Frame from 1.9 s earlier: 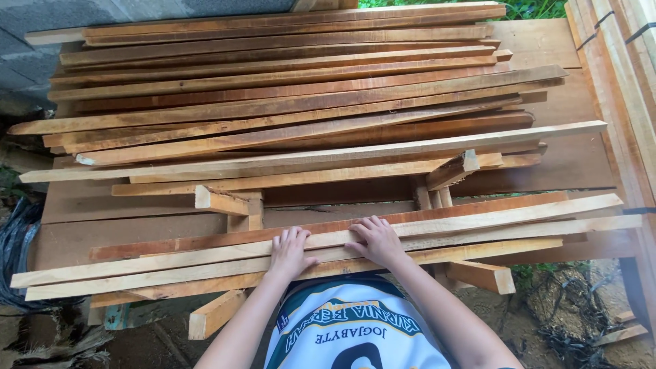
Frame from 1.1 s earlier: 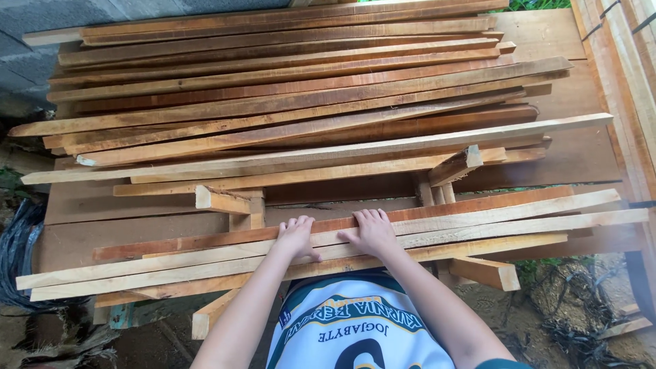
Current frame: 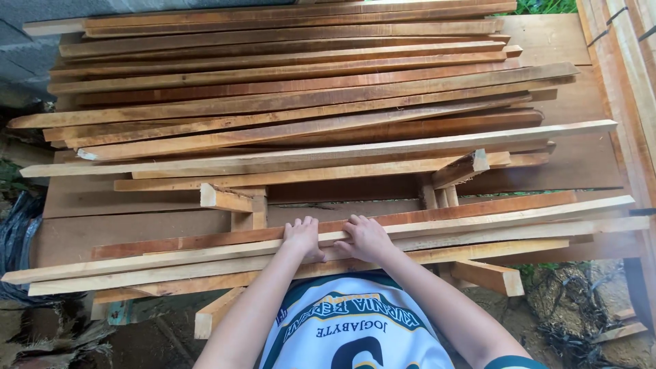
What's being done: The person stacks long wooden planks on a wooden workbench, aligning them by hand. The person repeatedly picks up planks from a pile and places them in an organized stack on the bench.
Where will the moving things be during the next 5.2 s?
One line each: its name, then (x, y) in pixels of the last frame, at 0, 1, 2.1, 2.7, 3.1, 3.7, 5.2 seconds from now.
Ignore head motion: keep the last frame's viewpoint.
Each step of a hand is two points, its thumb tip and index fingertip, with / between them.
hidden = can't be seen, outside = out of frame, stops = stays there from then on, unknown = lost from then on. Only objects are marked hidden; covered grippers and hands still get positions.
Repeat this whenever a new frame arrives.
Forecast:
long pale wooden plank: (328, 154) (328, 154) (336, 150) (331, 208) (331, 227) stops
left hand: (324, 261)/(314, 228) (324, 261)/(314, 227) (292, 168)/(291, 154) (299, 228)/(296, 211) (312, 239)/(308, 226) (316, 252)/(306, 229) (316, 251)/(307, 228)
right hand: (339, 245)/(347, 234) (343, 235)/(347, 233) (370, 160)/(373, 144) (362, 219)/(374, 208) (351, 235)/(356, 219) stops

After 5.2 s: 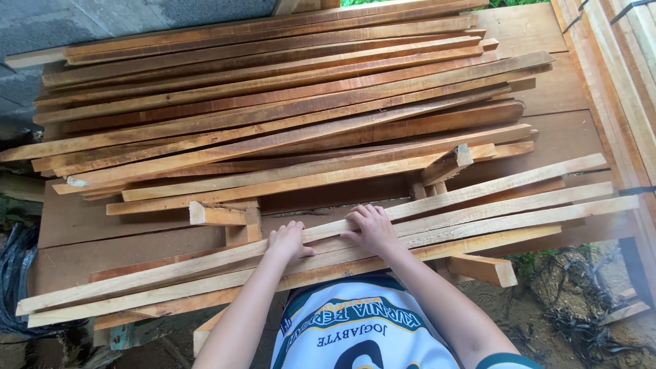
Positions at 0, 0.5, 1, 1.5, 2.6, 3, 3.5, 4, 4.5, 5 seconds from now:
left hand: (312, 254)/(302, 233) (312, 254)/(301, 230) (313, 253)/(301, 235) (313, 253)/(301, 233) (312, 254)/(300, 233) (314, 252)/(303, 231) (325, 246)/(304, 224) (319, 244)/(305, 224) stops
right hand: (342, 235)/(347, 219) (344, 235)/(345, 218) (346, 231)/(346, 223) (341, 230)/(346, 225) (340, 234)/(340, 223) (338, 230)/(340, 216) (327, 222)/(346, 226) (334, 244)/(343, 214) (335, 247)/(344, 216) (344, 236)/(353, 216)

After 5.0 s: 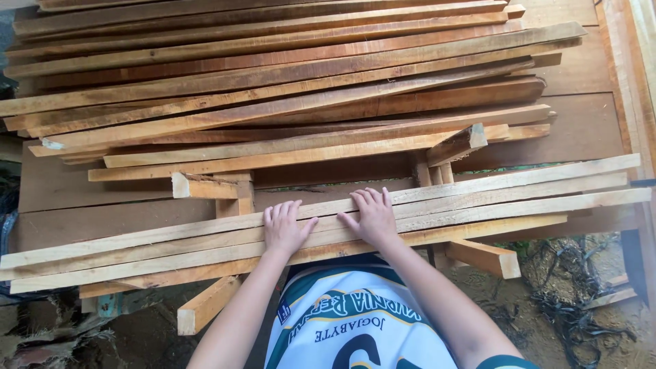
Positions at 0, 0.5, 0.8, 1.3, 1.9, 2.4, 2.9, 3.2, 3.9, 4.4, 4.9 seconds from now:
long pale wooden plank: (326, 208) (326, 211) (330, 220) (334, 246) (331, 251) stops
reddish-orange wooden plank: hidden hidden (329, 211) (329, 211) (329, 211) (329, 211) (333, 209) (341, 210) (338, 232) stops
left hand: (313, 220)/(299, 202) (315, 226)/(304, 207) (321, 233)/(309, 220) (323, 262)/(318, 244) (318, 265)/(317, 248) (324, 251)/(317, 244) (315, 215)/(301, 214) (320, 216)/(307, 217) (321, 252)/(309, 230) (317, 251)/(312, 225) (319, 252)/(314, 235)
right hand: (341, 215)/(350, 194) (346, 223)/(353, 199) (346, 228)/(354, 213) (363, 254)/(364, 240) (365, 259)/(361, 242) (355, 240)/(360, 226) (355, 209)/(376, 201) (360, 215)/(371, 203) (363, 235)/(370, 219) (359, 242)/(362, 220) (364, 241)/(364, 228)

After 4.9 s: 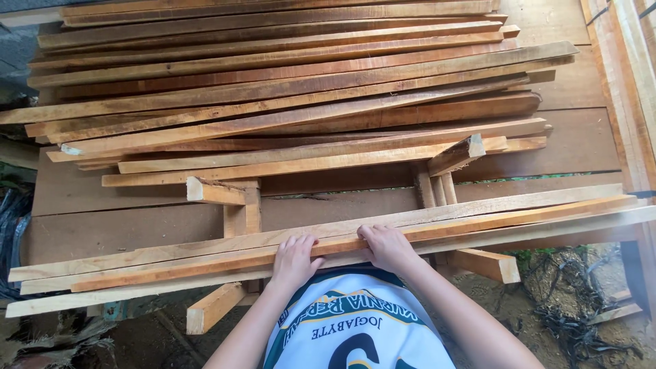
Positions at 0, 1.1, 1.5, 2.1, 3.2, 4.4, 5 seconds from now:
reddish-orange wooden plank: (340, 244) (340, 241) (339, 241) (337, 230) (338, 231) (338, 232) (338, 237)
left hand: (320, 261)/(316, 244) (320, 256)/(314, 239) (333, 258)/(316, 220) (325, 245)/(316, 227) (317, 246)/(317, 229) (318, 244)/(318, 229) (322, 250)/(316, 238)
right hand: (365, 251)/(365, 238) (351, 247)/(352, 232) (347, 246)/(351, 231) (347, 242)/(349, 219) (355, 239)/(356, 223) (354, 242)/(355, 224) (354, 247)/(357, 230)

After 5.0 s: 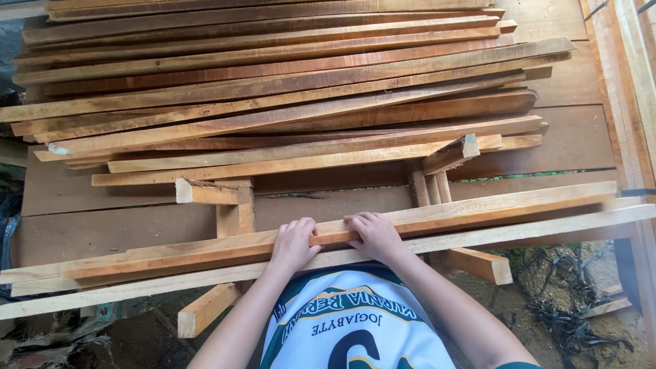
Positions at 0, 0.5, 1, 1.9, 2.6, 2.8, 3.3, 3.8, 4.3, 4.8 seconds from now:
left hand: (318, 248)/(313, 236) (321, 248)/(317, 233) (323, 253)/(318, 233) (333, 260)/(319, 230) (334, 260)/(320, 229) (334, 262)/(319, 230) (335, 260)/(322, 227) (336, 260)/(322, 227) (335, 260)/(319, 230) (293, 114)/(291, 111)
right hand: (351, 245)/(354, 228) (341, 243)/(345, 228) (341, 242)/(342, 230) (338, 213)/(352, 216) (340, 211)/(352, 216) (341, 210)/(353, 215) (351, 206)/(357, 210) (350, 207)/(357, 211) (348, 208)/(354, 212) (317, 88)/(320, 74)

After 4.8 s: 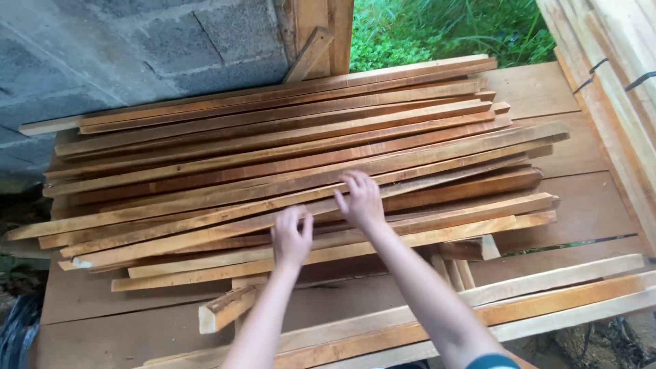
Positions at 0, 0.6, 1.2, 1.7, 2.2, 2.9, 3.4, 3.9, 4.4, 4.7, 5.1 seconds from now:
brown wooden plank with pointed end: (305, 178) (305, 180) (324, 252) (345, 321) (341, 331) stops
left hand: (312, 215)/(310, 211) (280, 197)/(270, 188) (299, 270)/(283, 255) (325, 340)/(323, 316) (334, 350)/(328, 326) (337, 345)/(329, 324) (335, 347)/(326, 324) (333, 350)/(326, 326) (333, 344)/(325, 323) stops
right hand: (335, 190)/(338, 177) (332, 185)/(339, 166) (355, 261)/(371, 238) (372, 333)/(371, 311) (368, 341)/(375, 318) (370, 333)/(368, 310) (369, 338)/(369, 316) (369, 338)/(372, 319) (363, 334)/(366, 317) stops

